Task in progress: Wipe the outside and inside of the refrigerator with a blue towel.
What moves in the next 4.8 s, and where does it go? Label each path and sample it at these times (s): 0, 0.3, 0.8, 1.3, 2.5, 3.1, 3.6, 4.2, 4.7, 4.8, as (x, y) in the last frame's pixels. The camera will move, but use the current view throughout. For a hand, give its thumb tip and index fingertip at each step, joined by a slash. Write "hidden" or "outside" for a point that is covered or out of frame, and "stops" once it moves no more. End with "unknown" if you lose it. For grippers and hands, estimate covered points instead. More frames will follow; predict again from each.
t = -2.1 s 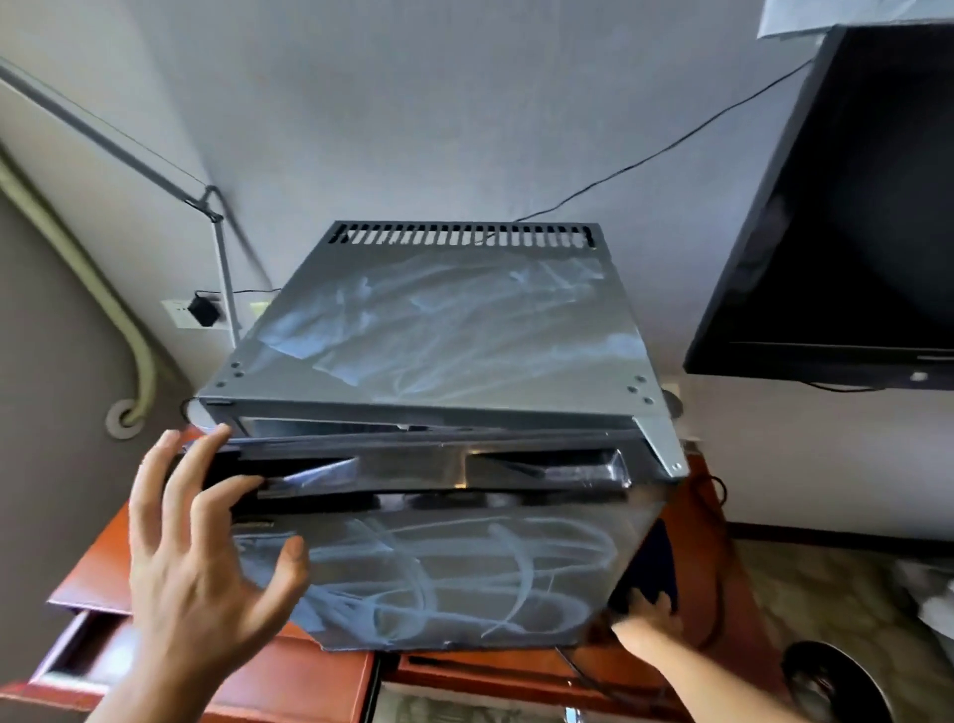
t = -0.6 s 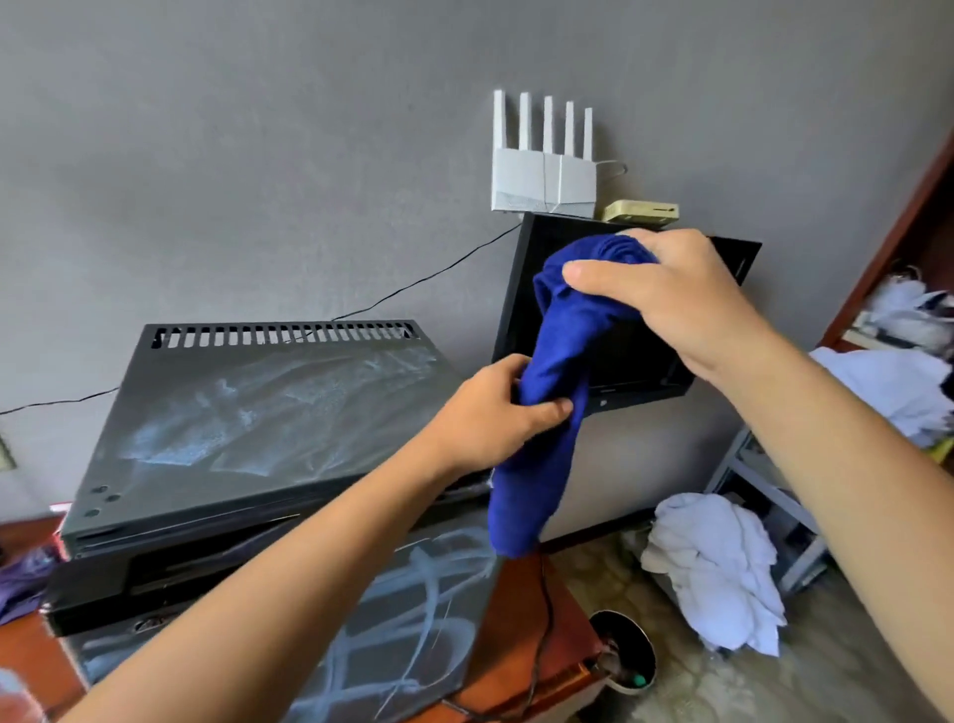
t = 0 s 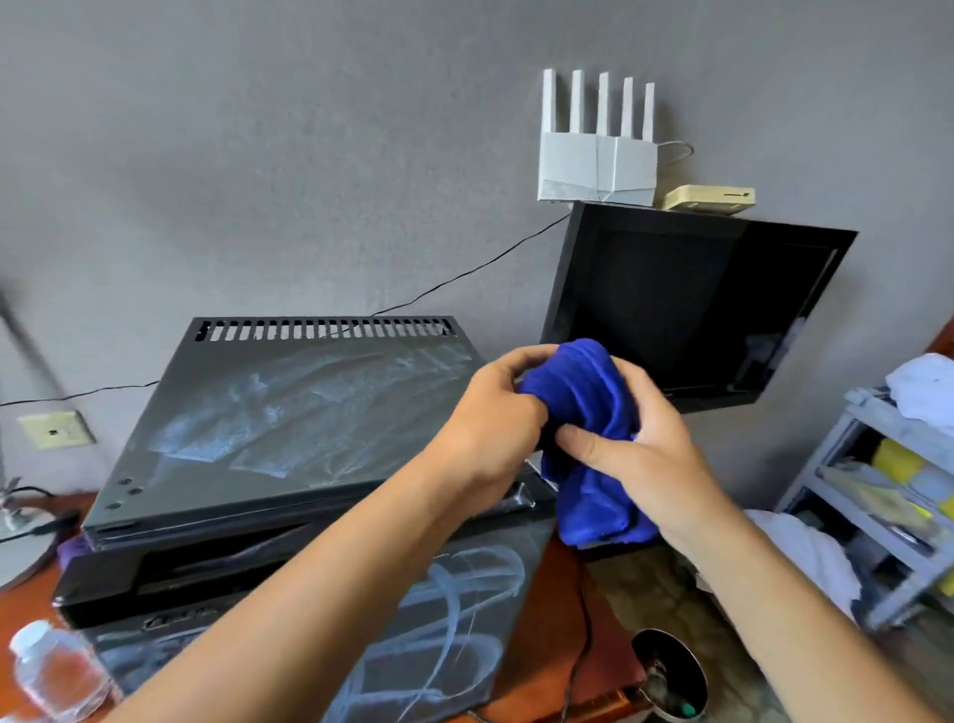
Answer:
blue towel: (587, 432) (527, 441) (486, 413) (448, 320) (430, 318) (440, 379) (421, 427) (400, 311) (391, 434) (381, 465)
left hand: (540, 421)/(567, 365) (434, 487)/(423, 482) (416, 488)/(383, 513) (410, 486)/(378, 508) (349, 508)/(315, 519) (316, 504)/(272, 528) (250, 481)/(187, 506) stops
right hand: (554, 441)/(577, 364) (527, 462)/(507, 383) (463, 405)/(472, 383) (431, 306)/(448, 303) (410, 307)/(431, 304) (419, 374)/(443, 362) (400, 419)/(418, 397) (385, 301)/(410, 303) (368, 439)/(399, 413) (361, 472)/(391, 437)

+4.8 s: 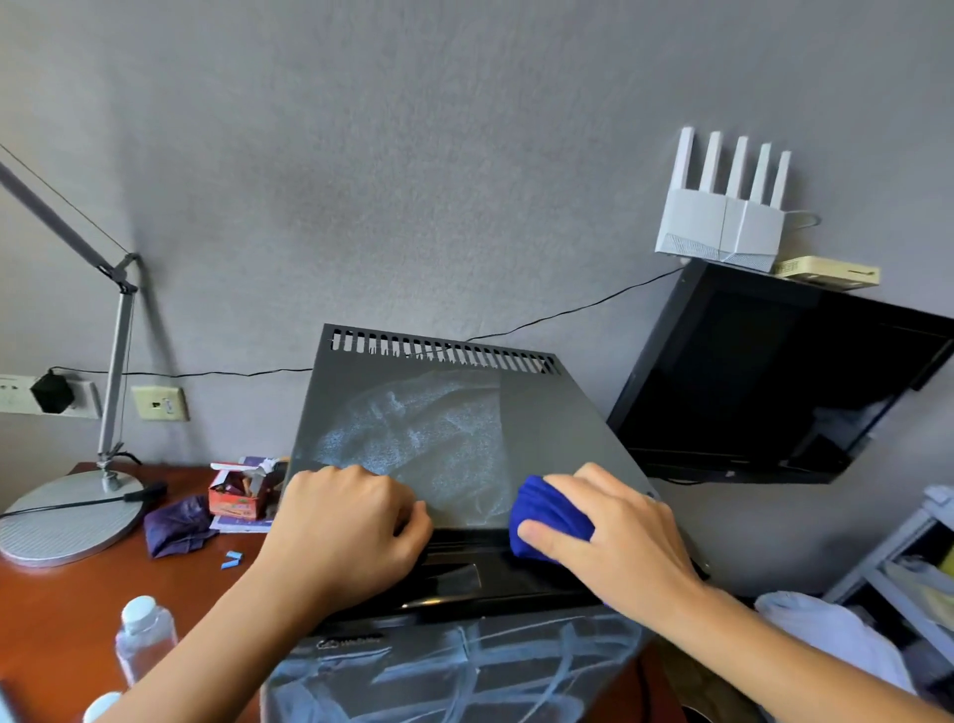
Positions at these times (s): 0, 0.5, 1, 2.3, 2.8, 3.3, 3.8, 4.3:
blue towel: (547, 517) (495, 355) (490, 367) (459, 334) (499, 476) (436, 410) (425, 323) (443, 483)
left hand: (410, 515)/(356, 532) (417, 517)/(363, 529) (412, 503)/(354, 524) (409, 500)/(354, 514) (381, 488)/(328, 505) (384, 486)/(334, 500) (382, 482)/(330, 496) (374, 477)/(322, 506)
right hand: (529, 522)/(537, 483) (477, 343)/(496, 343) (474, 361)/(496, 365) (448, 327)/(468, 333) (473, 506)/(496, 434) (422, 404)/(432, 381) (417, 318)/(434, 317) (417, 497)/(441, 460)

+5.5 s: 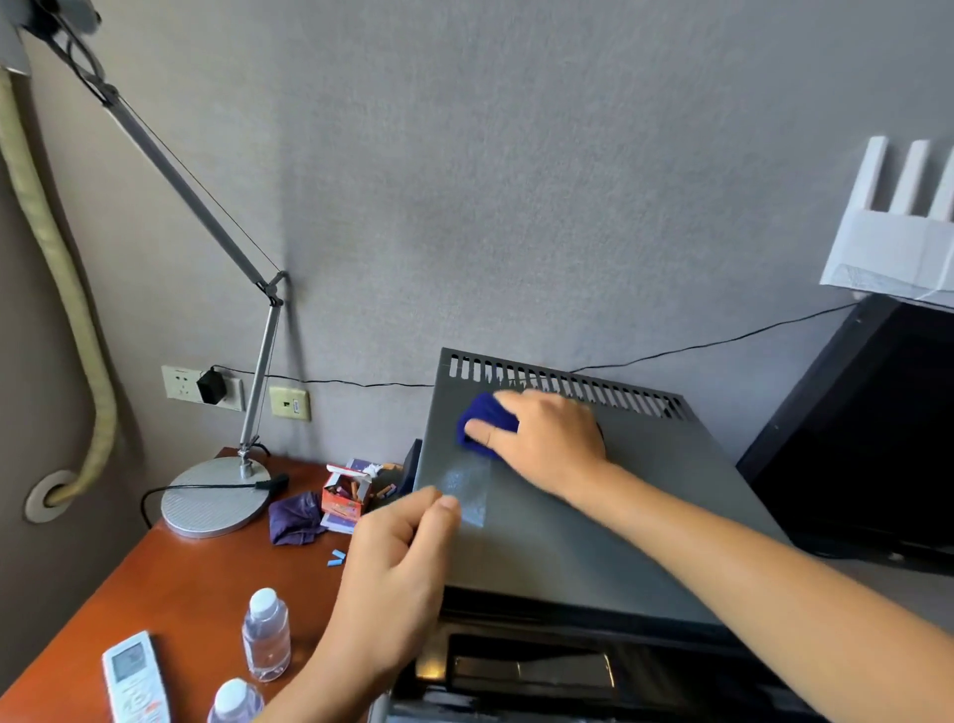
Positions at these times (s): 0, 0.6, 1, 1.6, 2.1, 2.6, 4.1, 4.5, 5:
blue towel: (484, 422) (450, 515) (449, 336) (475, 539) (852, 638) (692, 686) outside outside outside
black mini refrigerator door: (581, 678) (581, 678) (581, 678) (581, 678) (581, 678) (581, 678) outside outside outside
left hand: (453, 498)/(423, 549) (410, 476)/(419, 424) (430, 475)/(399, 419) (384, 470)/(389, 426) (528, 590)/(530, 520) (526, 601)/(521, 531) unknown
right hand: (470, 425)/(511, 423) (410, 531)/(440, 492) (436, 328)/(464, 334) (446, 566)/(465, 509) (825, 597)/(872, 645) (665, 662)/(733, 718) outside outside outside

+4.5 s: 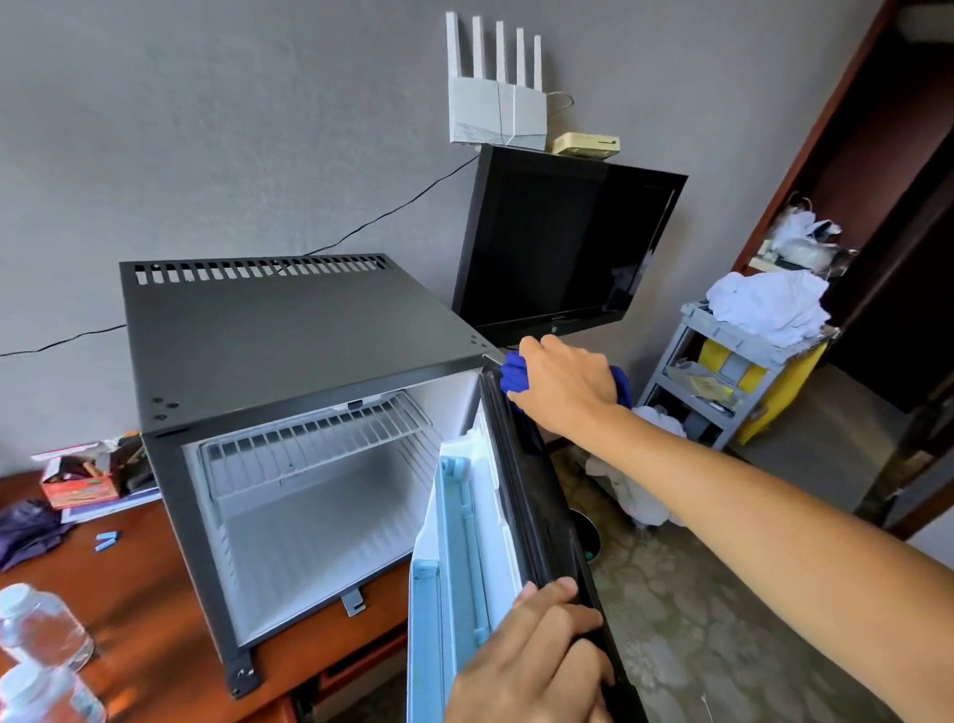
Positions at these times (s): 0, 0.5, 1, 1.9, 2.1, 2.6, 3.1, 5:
blue towel: (517, 376) (557, 441) (500, 366) (488, 372) (521, 499) outside (620, 631) (456, 525)
black mini refrigerator door: (499, 559) (506, 557) (500, 545) (480, 572) (487, 590) (502, 631) (519, 653) (477, 503)
left hand: (602, 660)/(603, 705) (611, 671)/(627, 722) (624, 691)/(642, 649) outside/(568, 710) unknown
right hand: (516, 383)/(529, 361) (549, 450)/(583, 435) (485, 378)/(502, 349) (468, 384)/(487, 378) (490, 515)/(503, 468) outside/(588, 704) (608, 632)/(663, 637) (469, 525)/(482, 496)

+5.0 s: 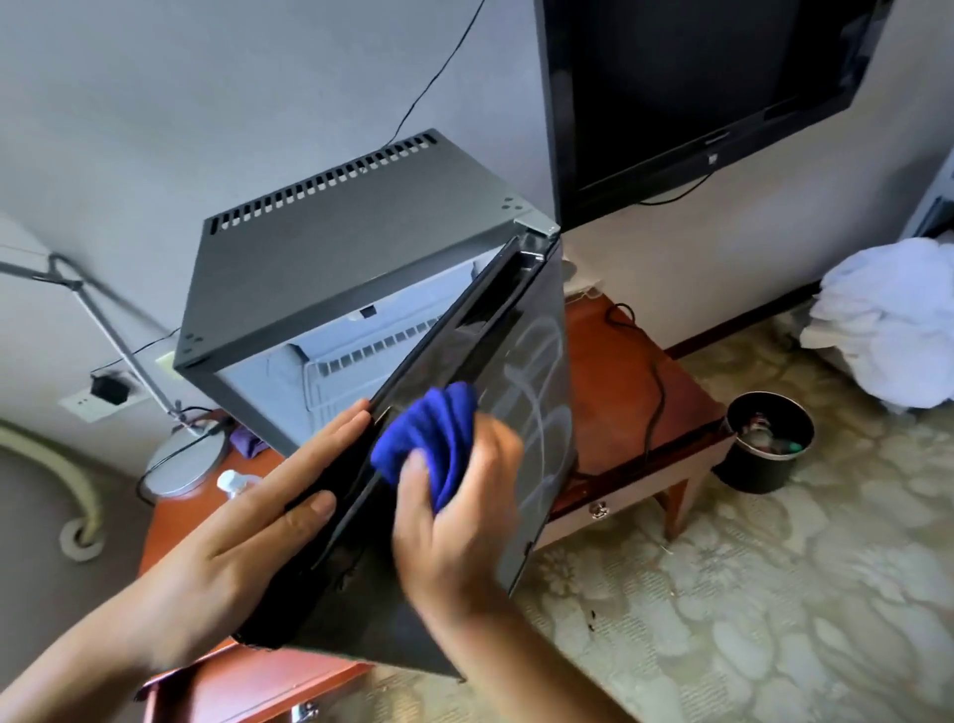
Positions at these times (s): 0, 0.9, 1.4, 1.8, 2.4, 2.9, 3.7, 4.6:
blue towel: (428, 438) (556, 608) (441, 676) (469, 712) (393, 613) (461, 695) (488, 609) (510, 432)
black mini refrigerator door: (477, 410) (451, 526) (443, 549) (429, 550) (441, 516) (415, 525) (428, 540) (416, 560)
left hand: (360, 488)/(380, 414) (361, 542)/(404, 475) (358, 561)/(405, 473) (344, 553)/(395, 468) (339, 551)/(390, 468) (326, 537)/(377, 460) (344, 553)/(391, 469) (365, 570)/(410, 479)
right hand: (435, 440)/(478, 402) (585, 539)/(598, 507) (459, 643)/(473, 614) (508, 647)/(508, 639) (400, 576)/(436, 534) (503, 621)/(500, 623) (524, 541)/(519, 533) (512, 416)/(518, 397)

